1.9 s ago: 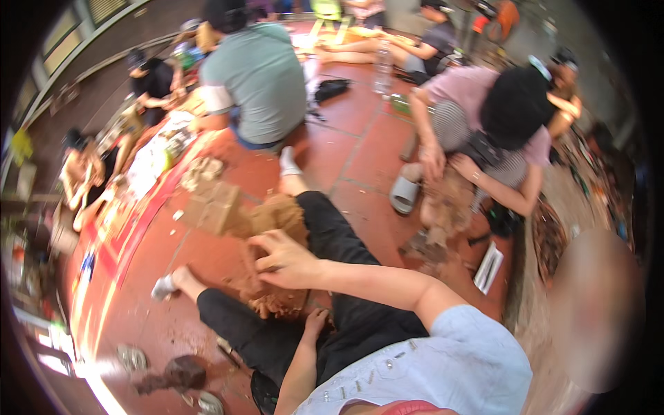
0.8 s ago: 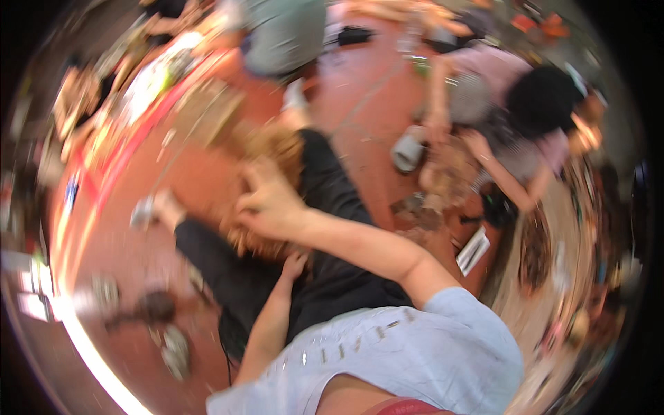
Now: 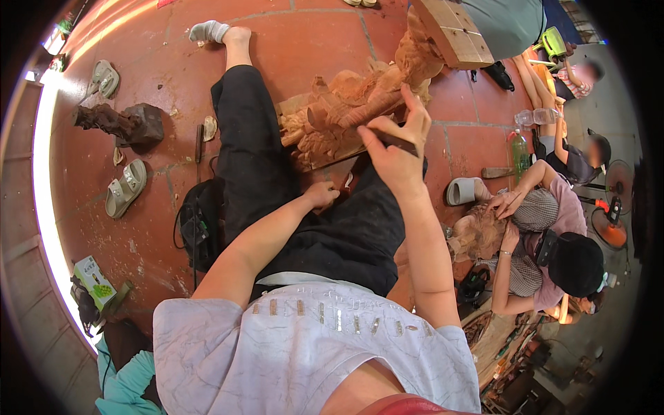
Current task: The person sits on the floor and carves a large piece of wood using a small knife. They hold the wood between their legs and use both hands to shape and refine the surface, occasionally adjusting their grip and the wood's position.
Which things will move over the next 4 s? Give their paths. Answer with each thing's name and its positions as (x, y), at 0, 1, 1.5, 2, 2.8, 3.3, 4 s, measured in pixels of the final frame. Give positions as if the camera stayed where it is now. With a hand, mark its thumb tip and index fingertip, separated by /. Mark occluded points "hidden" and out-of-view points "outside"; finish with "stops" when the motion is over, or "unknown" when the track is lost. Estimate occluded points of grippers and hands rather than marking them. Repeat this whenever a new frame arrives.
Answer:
small flat carving knife: (392, 140) (400, 119) (384, 123) (403, 107) (388, 133) (375, 112) (375, 120)
left hand: (338, 194)/(334, 193) (339, 193)/(337, 193) (343, 192)/(342, 191) (345, 188)/(344, 188) (342, 184)/(342, 184) (327, 184)/(328, 186) (326, 184)/(326, 187)
right hand: (367, 129)/(374, 127) (368, 114)/(377, 112) (362, 116)/(372, 113) (370, 108)/(382, 102) (369, 119)/(377, 121) (360, 119)/(368, 117) (361, 120)/(373, 124)

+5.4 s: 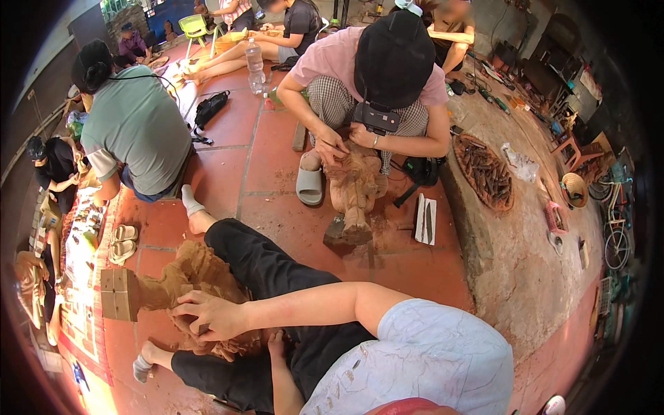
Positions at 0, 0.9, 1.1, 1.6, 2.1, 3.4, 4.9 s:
small flat carving knife: (202, 329) (203, 330) (204, 330) (203, 327) (211, 336) (206, 329) (136, 122)
left hand: (280, 330)/(282, 332) (281, 331)/(282, 332) (282, 329)/(284, 331) (283, 328)/(286, 331) (284, 326)/(285, 329) (283, 326)/(285, 327) (294, 325)/(297, 323)
right hand: (204, 341)/(205, 335) (204, 342)/(204, 336) (205, 339)/(205, 334) (203, 336)/(204, 328) (206, 337)/(205, 333) (202, 336)/(201, 330) (143, 133)/(144, 117)

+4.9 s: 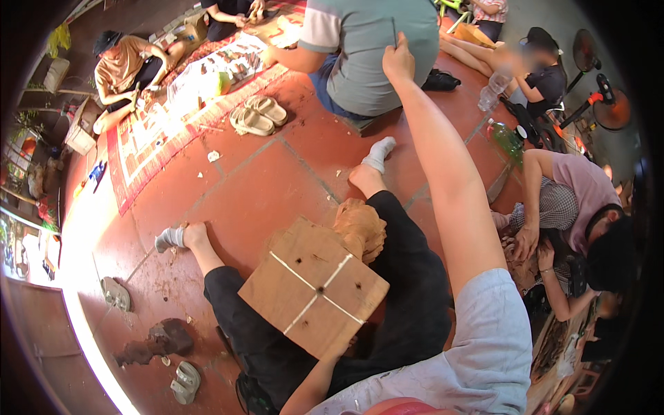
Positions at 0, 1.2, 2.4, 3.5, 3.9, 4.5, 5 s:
small flat carving knife: (395, 33) (434, 290) (351, 330) (330, 336) (334, 330) (329, 340) (322, 318)
left hand: (353, 330)/(354, 329) (347, 320)/(347, 320) (355, 318)/(355, 317) (356, 316)/(358, 315) (356, 317)/(357, 315) (354, 318)/(356, 316) (348, 314)/(352, 316)
right hand: (396, 51)/(406, 37) (427, 282)/(410, 276) (328, 331)/(330, 329) (317, 330)/(318, 323) (318, 327)/(320, 323) (318, 332)/(319, 330) (312, 327)/(312, 323)

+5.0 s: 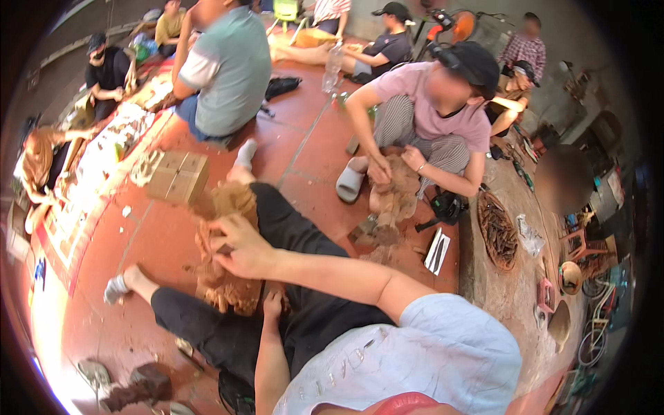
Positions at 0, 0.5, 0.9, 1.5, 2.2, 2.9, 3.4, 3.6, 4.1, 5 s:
small flat carving knife: (223, 249) (227, 267) (230, 265) (226, 268) (226, 267) (235, 270) (255, 238) (250, 258) (254, 240) (257, 248)
right hand: (220, 261)/(216, 254) (223, 266)/(223, 258) (221, 263)/(221, 257) (221, 266)/(223, 261) (222, 267)/(224, 262) (228, 265)/(230, 261) (239, 256)/(240, 250) (236, 267)/(236, 261) (238, 253)/(238, 247) (240, 257)/(239, 250)

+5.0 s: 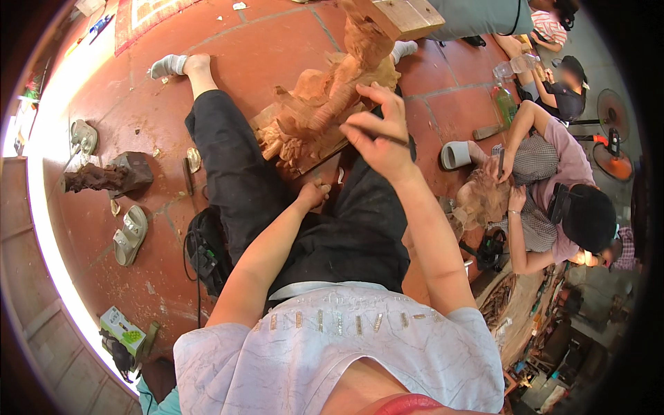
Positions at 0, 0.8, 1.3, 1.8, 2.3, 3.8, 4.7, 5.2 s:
small flat carving knife: (376, 134) (381, 126) (361, 124) (371, 119) (381, 126) (351, 121) (358, 109) (377, 102)
left hand: (328, 187)/(328, 189) (329, 187)/(330, 187) (331, 185)/(330, 186) (332, 184)/(331, 185) (331, 184)/(331, 185) (332, 185)/(330, 186) (340, 179)/(341, 180) (337, 179)/(338, 180)
right hand: (348, 126)/(356, 119) (346, 123)/(352, 117) (342, 117)/(348, 114) (338, 120)/(345, 115) (346, 122)/(351, 118) (332, 116)/(341, 114) (335, 107)/(344, 99) (338, 108)/(348, 107)

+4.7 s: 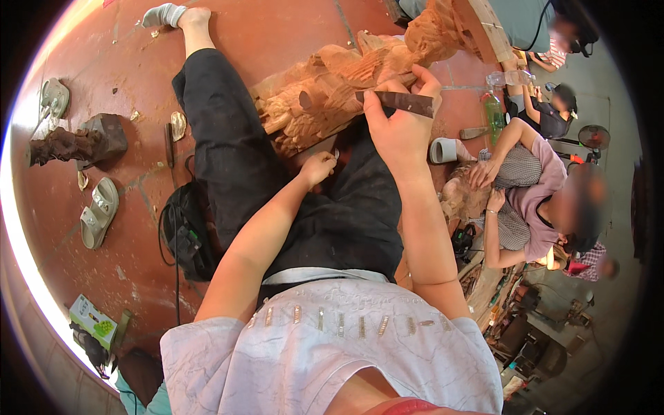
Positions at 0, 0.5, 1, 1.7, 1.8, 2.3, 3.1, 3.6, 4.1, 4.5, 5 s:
large carved wooden statue: (351, 78) (351, 78) (351, 78) (351, 78) (351, 78) (351, 78) (360, 67) (353, 69) (341, 63) (345, 61) (328, 58)
small flat carving knife: (397, 101) (418, 99) (407, 118) (392, 172) (399, 173) (381, 157) (392, 163) (434, 85) (402, 38) (400, 43) (410, 78)
left hand: (334, 161)/(333, 162) (330, 161)/(329, 161) (322, 160)/(319, 160) (327, 158)/(324, 160) (344, 154)/(338, 155) (393, 86)/(382, 38) (415, 105)/(423, 97) (298, 80)/(274, 47) (322, 76)/(308, 56) (321, 61)/(318, 48) (273, 35)/(283, 30)
right hand: (374, 93)/(384, 87) (378, 95)/(386, 95) (380, 102)/(387, 103) (409, 164)/(401, 166) (407, 169)/(401, 172) (374, 151)/(365, 149) (387, 156)/(381, 153) (418, 87)/(407, 76) (395, 42)/(380, 40) (395, 46)/(381, 42) (402, 87)/(393, 77)

